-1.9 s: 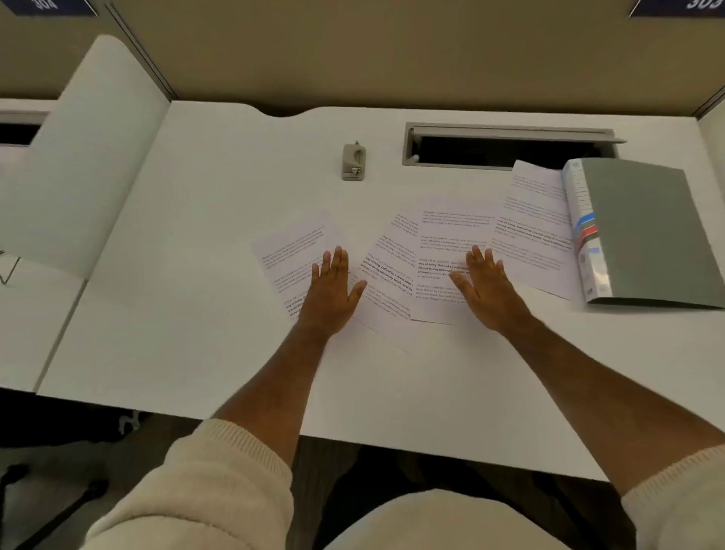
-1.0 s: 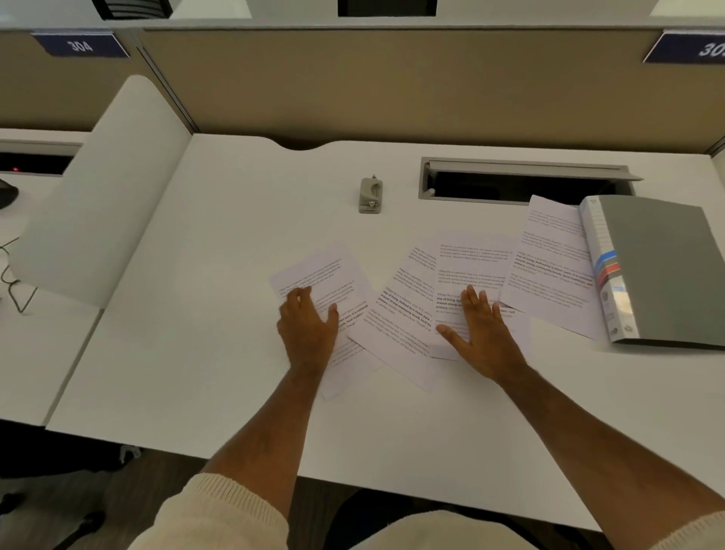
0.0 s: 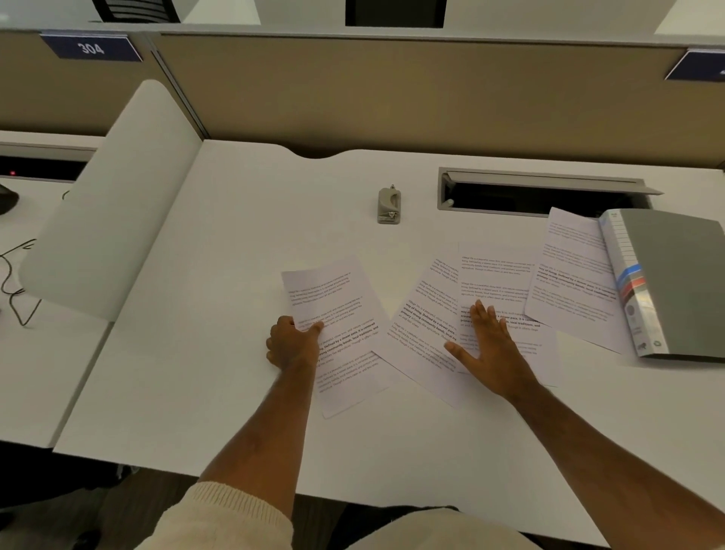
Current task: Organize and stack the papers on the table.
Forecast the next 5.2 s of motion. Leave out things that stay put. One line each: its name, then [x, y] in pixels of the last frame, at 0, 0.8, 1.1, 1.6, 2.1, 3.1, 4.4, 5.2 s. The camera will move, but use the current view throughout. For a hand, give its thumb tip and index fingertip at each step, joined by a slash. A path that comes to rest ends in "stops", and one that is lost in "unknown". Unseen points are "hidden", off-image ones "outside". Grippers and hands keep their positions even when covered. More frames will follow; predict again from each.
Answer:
printed paper sheet: [341, 333] [378, 271] [438, 266] [499, 285] [514, 318] [528, 330] [514, 334] [532, 311]
printed paper sheet: [428, 327] [428, 327] [428, 327] [428, 327] [428, 327] [439, 322] [425, 253] [465, 296]
left hand: [318, 322]/[300, 327] [355, 241]/[345, 243] [412, 233]/[398, 232] [474, 251]/[453, 238] [429, 274]/[424, 282] [422, 313]/[394, 302] [394, 246]/[383, 246] [421, 282]/[410, 270]
right hand: [449, 346]/[475, 305] [458, 323]/[479, 291] [475, 304]/[484, 284] [516, 297]/[509, 288] [534, 316]/[536, 299] [550, 326]/[553, 315] [534, 324]/[540, 309] [524, 274]/[513, 270]

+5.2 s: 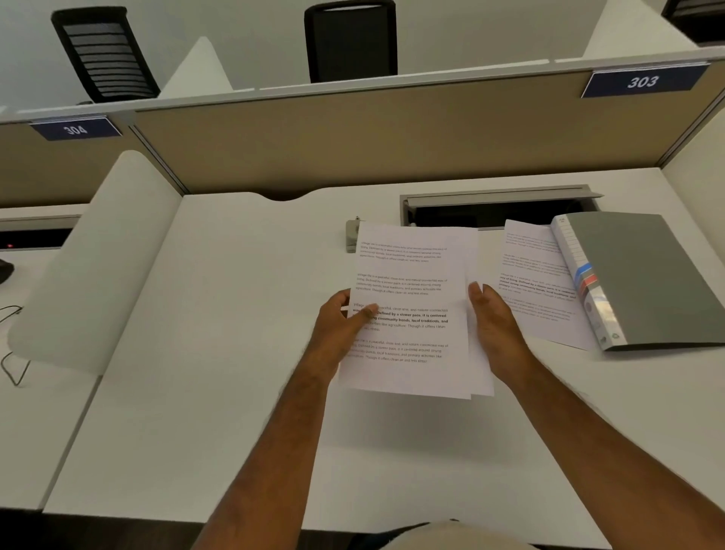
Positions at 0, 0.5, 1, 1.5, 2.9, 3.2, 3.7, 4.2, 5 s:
printed paper sheet: [409, 311] [390, 301] [340, 296] [347, 292] [338, 333] [336, 334] [355, 339] [350, 372] hidden
printed paper sheet: [423, 320] [423, 320] [423, 320] [423, 320] [438, 314] [439, 313] [412, 306] [381, 328] [401, 342]
left hand: [375, 303]/[366, 293] [354, 305]/[350, 297] [314, 301]/[308, 283] [323, 303]/[320, 284] [320, 338]/[312, 324] [317, 339]/[309, 326] [338, 341]/[328, 328] [337, 334]/[352, 334] [370, 344]/[365, 327]
right hand: [466, 284]/[462, 282] [423, 294]/[427, 278] [374, 291]/[378, 274] [377, 295]/[376, 276] [403, 367]/[424, 319] [409, 359]/[426, 321] [394, 336]/[404, 311] [362, 368]/[370, 339] [436, 328]/[445, 319]

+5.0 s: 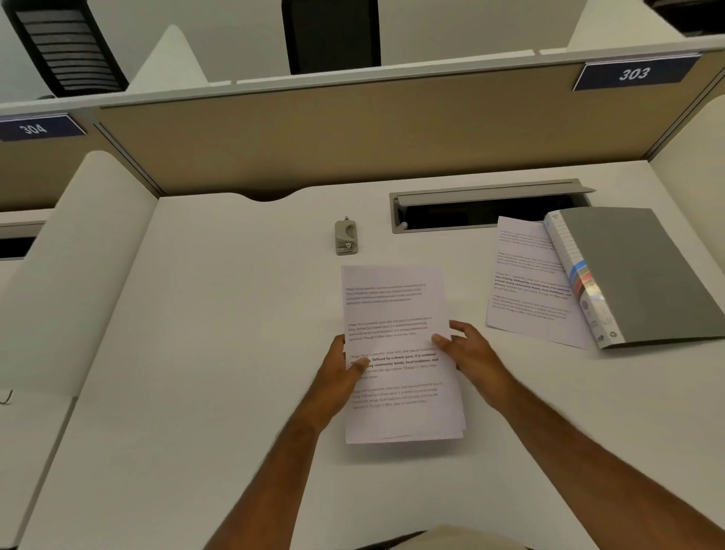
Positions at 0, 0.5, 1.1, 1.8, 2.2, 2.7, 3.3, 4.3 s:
printed paper sheet: [400, 353] [433, 303] [441, 325] [437, 310] [435, 327] [423, 322] [420, 324] [400, 418]
printed paper sheet: [534, 280] [534, 280] [534, 280] [534, 280] [534, 280] [535, 281] [507, 286] [408, 348]
left hand: [367, 354]/[360, 335] [392, 315]/[390, 295] [408, 327]/[409, 309] [406, 328]/[403, 317] [404, 336]/[400, 325] [397, 332]/[392, 321] [394, 332]/[391, 320] [388, 365]/[387, 354]
right hand: [435, 334]/[443, 324] [460, 293]/[472, 274] [457, 320]/[466, 299] [456, 325]/[469, 304] [468, 326]/[472, 313] [490, 317]/[513, 291] [488, 310]/[494, 292] [398, 386]/[400, 360]

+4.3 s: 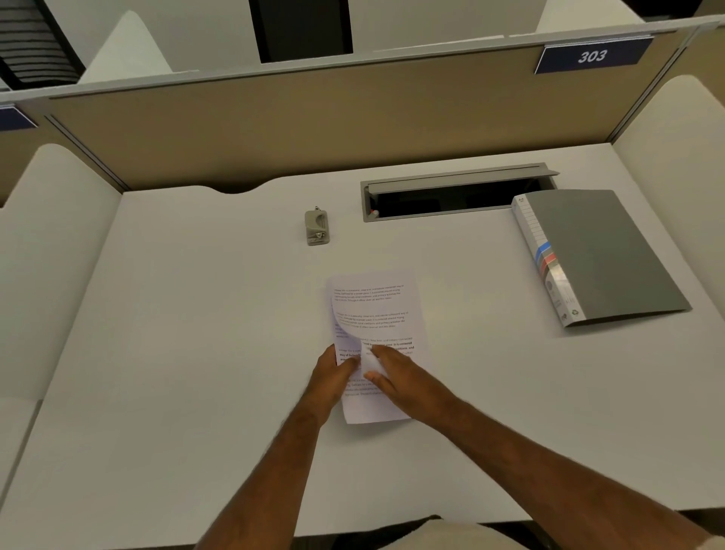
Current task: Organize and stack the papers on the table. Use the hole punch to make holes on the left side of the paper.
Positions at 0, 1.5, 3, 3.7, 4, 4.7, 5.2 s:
printed paper sheet: [378, 335] [409, 255] [415, 290] [403, 278] [408, 286] [408, 279] [401, 274]
left hand: [358, 352]/[357, 342] [367, 298]/[361, 276] [380, 304]/[383, 281] [378, 290]/[369, 275] [376, 291]/[367, 282] [325, 239]/[319, 236] [315, 214]/[307, 207]
right hand: [366, 371]/[369, 346] [446, 268]/[450, 255] [433, 296]/[448, 266] [431, 288]/[439, 275] [428, 291]/[437, 279] [427, 285]/[436, 275] [421, 283]/[430, 275]

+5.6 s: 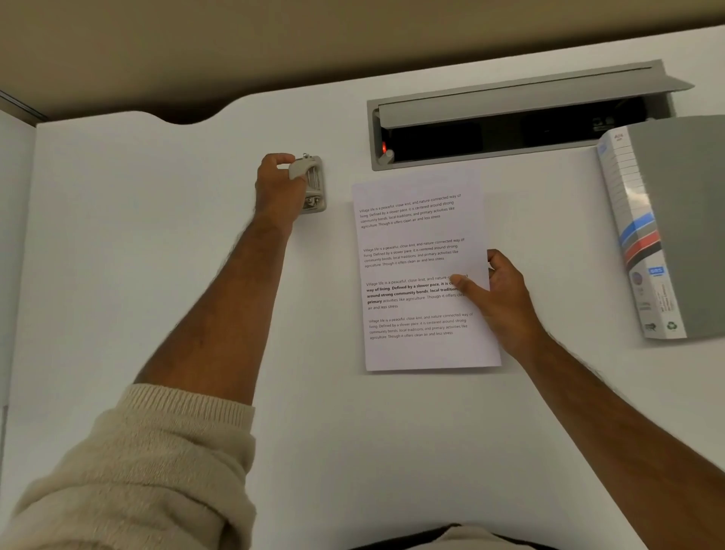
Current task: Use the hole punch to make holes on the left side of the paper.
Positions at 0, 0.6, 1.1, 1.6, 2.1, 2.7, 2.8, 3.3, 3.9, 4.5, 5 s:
printed paper sheet: [425, 272] [427, 288] [426, 332] [428, 368] [411, 364] [407, 359] [407, 359] [407, 357] stops
small grey hole punch: [307, 185] [320, 251] [333, 322] [345, 366] [345, 365] [346, 363] stops
left hand: [303, 170]/[293, 159] [312, 252]/[307, 229] [327, 327]/[321, 306] [342, 368]/[335, 348] [343, 365]/[336, 347] [340, 353]/[334, 344] [333, 340]/[331, 340] [324, 313]/[327, 317] [317, 323]/[328, 309] stops
right hand: [452, 276]/[463, 260] [455, 292]/[467, 274] [457, 339]/[468, 316] [459, 374]/[470, 348] [441, 372]/[453, 347] [439, 365]/[450, 344] [439, 365]/[450, 344] [437, 364]/[449, 347] stops

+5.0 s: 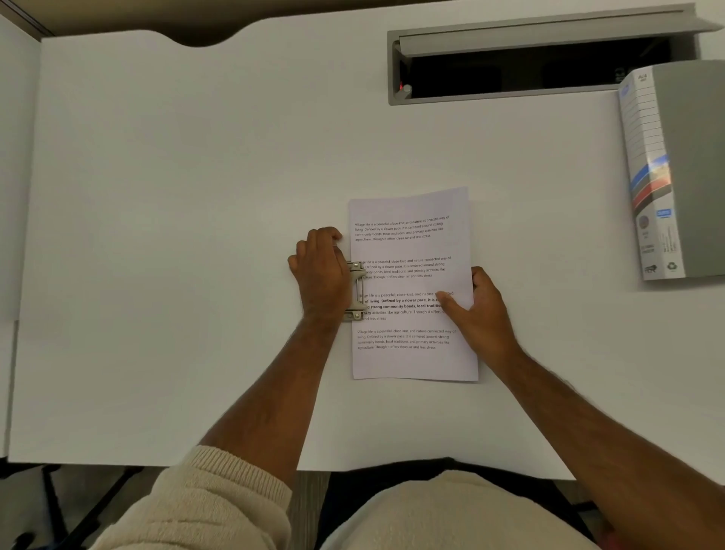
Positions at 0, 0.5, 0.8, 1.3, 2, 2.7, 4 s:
printed paper sheet: [411, 285] [413, 289] [414, 290] [431, 292] [446, 259] [439, 227] [439, 233]
small grey hole punch: [352, 290] [352, 291] [351, 291] [353, 293] [350, 232] [352, 109] [355, 106]
left hand: [324, 252]/[338, 242] [328, 250]/[341, 245] [333, 246]/[341, 249] [345, 272]/[340, 285] [339, 209]/[338, 227] [342, 81]/[346, 107] [377, 198]/[381, 208]
right hand: [440, 292]/[452, 276] [440, 294]/[452, 278] [443, 293]/[454, 277] [460, 294]/[471, 276] [475, 260]/[486, 244] [467, 228]/[477, 215] [473, 239]/[483, 219]

